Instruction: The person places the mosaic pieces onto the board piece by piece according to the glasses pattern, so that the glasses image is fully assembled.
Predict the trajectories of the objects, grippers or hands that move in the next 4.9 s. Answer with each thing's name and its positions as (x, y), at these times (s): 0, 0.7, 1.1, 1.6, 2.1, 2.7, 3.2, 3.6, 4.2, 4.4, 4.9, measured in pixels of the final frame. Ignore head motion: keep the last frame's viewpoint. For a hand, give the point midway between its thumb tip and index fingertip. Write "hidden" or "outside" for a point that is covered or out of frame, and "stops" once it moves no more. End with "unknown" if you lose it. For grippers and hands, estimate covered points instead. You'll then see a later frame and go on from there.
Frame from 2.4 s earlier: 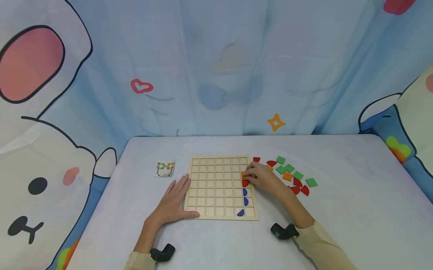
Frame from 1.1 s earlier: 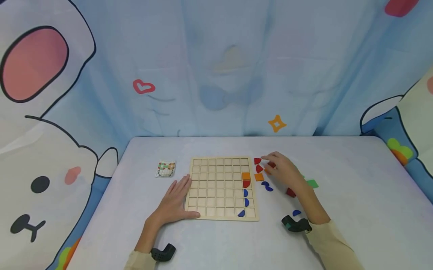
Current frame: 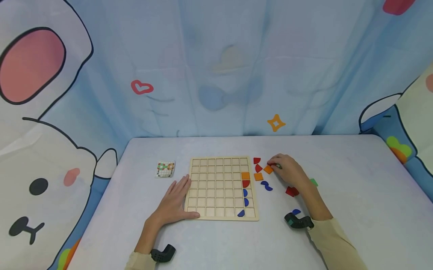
red quarter-circle piece: (272, 164) (272, 163) (272, 163) (272, 163) (262, 163) (247, 167) (245, 167) stops
right hand: (280, 165) (281, 164) (281, 165) (280, 165) (269, 164) (255, 168) (252, 169) (253, 169) (254, 169) (254, 167) (267, 162)

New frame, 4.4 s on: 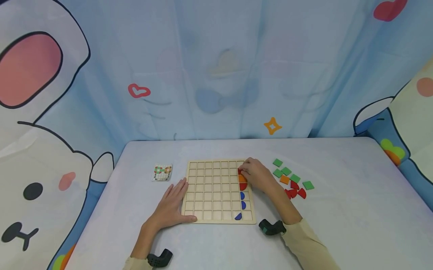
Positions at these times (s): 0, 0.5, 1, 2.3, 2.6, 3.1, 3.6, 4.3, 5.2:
orange square piece: (255, 180) (255, 180) (255, 180) (254, 179) (254, 179) (243, 172) (233, 170) stops
right hand: (251, 170) (263, 164) (265, 179) (266, 181) (264, 181) (253, 173) (244, 172) (245, 172) (264, 168)

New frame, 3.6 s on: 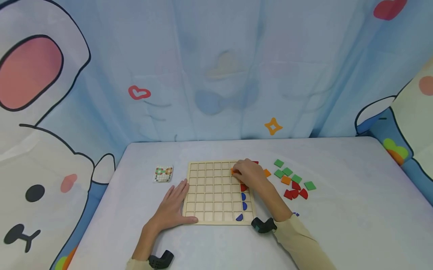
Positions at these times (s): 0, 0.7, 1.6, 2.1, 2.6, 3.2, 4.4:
red quarter-circle piece: (255, 171) (255, 171) (255, 171) (256, 172) (256, 172) (230, 172) (226, 173)
right hand: (245, 172) (246, 173) (265, 169) (265, 173) (265, 173) (241, 173) (239, 173)

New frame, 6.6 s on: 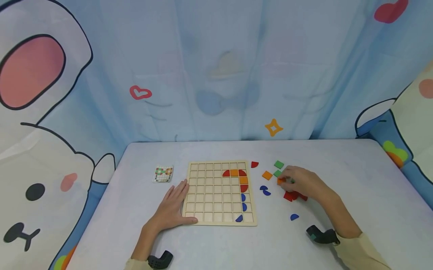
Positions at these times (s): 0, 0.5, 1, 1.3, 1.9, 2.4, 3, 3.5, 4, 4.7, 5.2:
orange square piece: (281, 181) (258, 172) (231, 179) (227, 181) stops
right hand: (289, 182) (268, 173) (241, 180) (239, 181) (238, 182) (237, 183) (242, 183) (271, 179) (301, 185) stops

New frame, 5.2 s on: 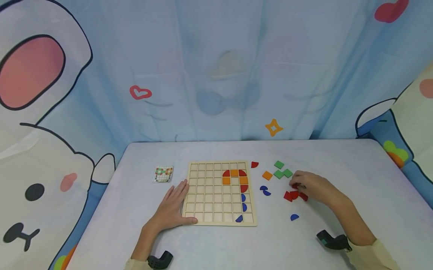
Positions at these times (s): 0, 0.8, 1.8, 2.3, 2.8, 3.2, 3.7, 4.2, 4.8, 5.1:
red quarter-circle piece: (295, 185) (287, 180) (284, 182) (283, 185) (283, 186) (281, 186) (281, 187) (267, 181) (229, 187) (228, 189)
right hand: (302, 188) (297, 186) (294, 186) (293, 186) (291, 188) (291, 188) (291, 190) (276, 185) (240, 189) (238, 191)

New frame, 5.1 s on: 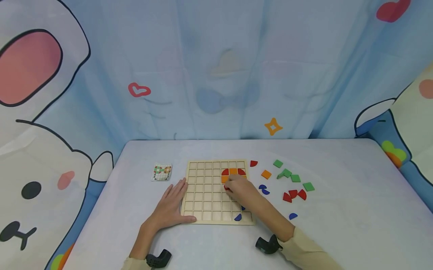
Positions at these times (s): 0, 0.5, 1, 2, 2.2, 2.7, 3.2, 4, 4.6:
orange square piece: (266, 174) (266, 174) (266, 174) (266, 174) (266, 174) (266, 174) (265, 174) (265, 174) (237, 187)
right hand: (237, 190) (236, 189) (237, 188) (263, 170) (274, 167) (275, 170) (273, 174) (273, 174) (245, 188)

